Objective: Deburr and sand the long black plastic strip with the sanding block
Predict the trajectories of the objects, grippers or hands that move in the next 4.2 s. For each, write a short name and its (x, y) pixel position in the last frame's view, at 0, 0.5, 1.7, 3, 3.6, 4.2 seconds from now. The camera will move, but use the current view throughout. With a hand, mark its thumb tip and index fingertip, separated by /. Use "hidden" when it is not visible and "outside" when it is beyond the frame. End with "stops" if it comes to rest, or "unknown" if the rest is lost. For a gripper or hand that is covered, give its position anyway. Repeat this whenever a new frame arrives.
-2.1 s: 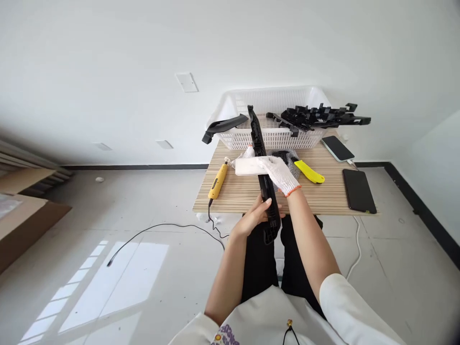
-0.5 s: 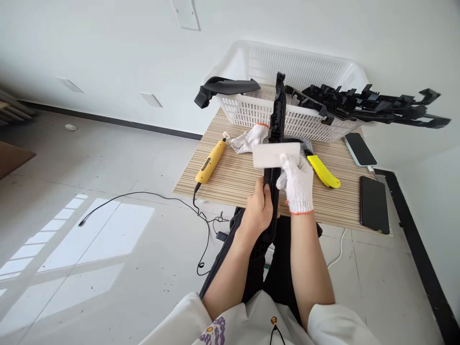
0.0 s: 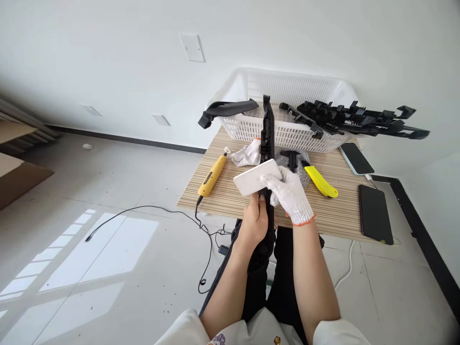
white and gray-green sanding block: (257, 177) (261, 180) (263, 177) (267, 169) (267, 168) (272, 166)
right hand: (265, 172)/(270, 176) (270, 173)/(276, 177) (271, 167)/(276, 173) (271, 169)/(275, 173) (274, 164)/(277, 171) (273, 166)/(276, 174)

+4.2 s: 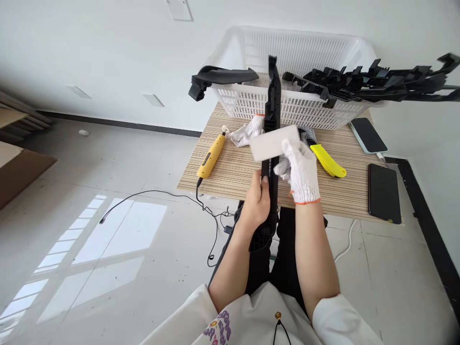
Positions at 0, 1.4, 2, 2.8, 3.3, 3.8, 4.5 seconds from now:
white and gray-green sanding block: (275, 144) (267, 151) (278, 145) (269, 148) (279, 141) (271, 142) (275, 141)

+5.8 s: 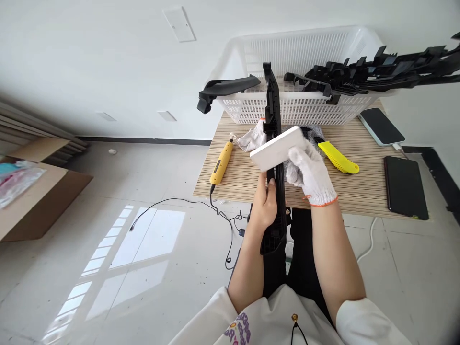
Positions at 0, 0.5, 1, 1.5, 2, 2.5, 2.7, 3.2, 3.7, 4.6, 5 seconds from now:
white and gray-green sanding block: (278, 149) (290, 135) (284, 150) (288, 148) (285, 155) (287, 150) (290, 142) (287, 144) (278, 150) stops
left hand: (273, 179)/(273, 173) (275, 180)/(276, 180) (276, 180)/(277, 180) stops
right hand: (288, 148)/(289, 152) (302, 142)/(293, 146) (293, 157)/(296, 141) (293, 164)/(298, 129) (297, 156)/(293, 137) (281, 151)/(286, 150) (285, 142)/(290, 145) (286, 142)/(288, 146) (278, 145)/(281, 149) stops

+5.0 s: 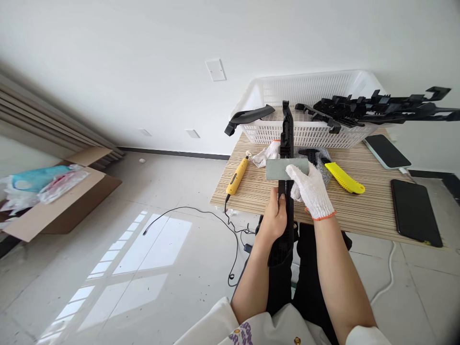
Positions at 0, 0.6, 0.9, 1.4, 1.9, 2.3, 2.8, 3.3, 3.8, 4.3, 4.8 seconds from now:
white and gray-green sanding block: (287, 169) (281, 173) (283, 169) (284, 172) (282, 175) (293, 169) (296, 167) (297, 169) (292, 171) (288, 174) (292, 171)

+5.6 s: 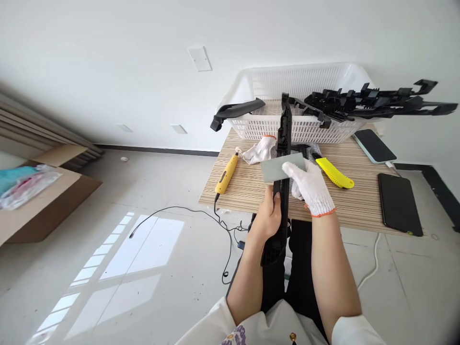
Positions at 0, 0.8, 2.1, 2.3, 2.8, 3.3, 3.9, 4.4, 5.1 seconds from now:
white and gray-green sanding block: (283, 168) (280, 161) (269, 172) (275, 165) (277, 168) (272, 174) (281, 169) (284, 166) (287, 167)
left hand: (280, 193)/(281, 183) (280, 193)/(284, 187) (278, 191)/(282, 186) (278, 192)/(283, 187) (277, 192)/(279, 186) (276, 192)/(279, 187) (280, 198)/(284, 193) (277, 195)/(281, 191) (276, 194)/(279, 191)
right hand: (283, 164)/(285, 168) (279, 159)/(283, 162) (272, 166)/(278, 165) (275, 162)/(280, 162) (281, 162)/(284, 165) (277, 166)/(281, 168) (280, 166)/(284, 169) (283, 164)/(286, 165) (284, 167)/(286, 172)

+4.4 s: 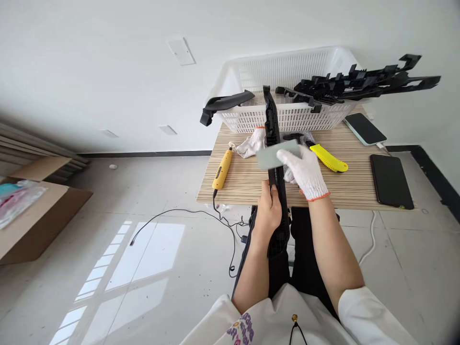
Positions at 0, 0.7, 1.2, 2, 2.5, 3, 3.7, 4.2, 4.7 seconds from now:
long black plastic strip: (276, 172) (274, 171) (275, 170) (272, 170) (271, 169) (273, 170) (267, 163) (269, 128) (262, 125)
white and gray-green sanding block: (279, 155) (282, 155) (279, 151) (270, 162) (280, 153) (291, 153) (264, 168) (261, 128) (286, 152)
left hand: (275, 185)/(278, 181) (273, 184)/(276, 181) (275, 184)/(277, 184) (273, 183)/(274, 181) (273, 182)/(275, 185) (274, 186)/(273, 188) (274, 183)/(266, 171) (277, 200)/(275, 181) (268, 191)/(265, 176)
right hand: (277, 153)/(280, 154) (279, 156)/(281, 161) (276, 152)/(279, 156) (272, 155)/(275, 156) (278, 149)/(281, 155) (291, 154)/(295, 155) (268, 184)/(263, 167) (267, 146)/(258, 131) (287, 159)/(297, 139)

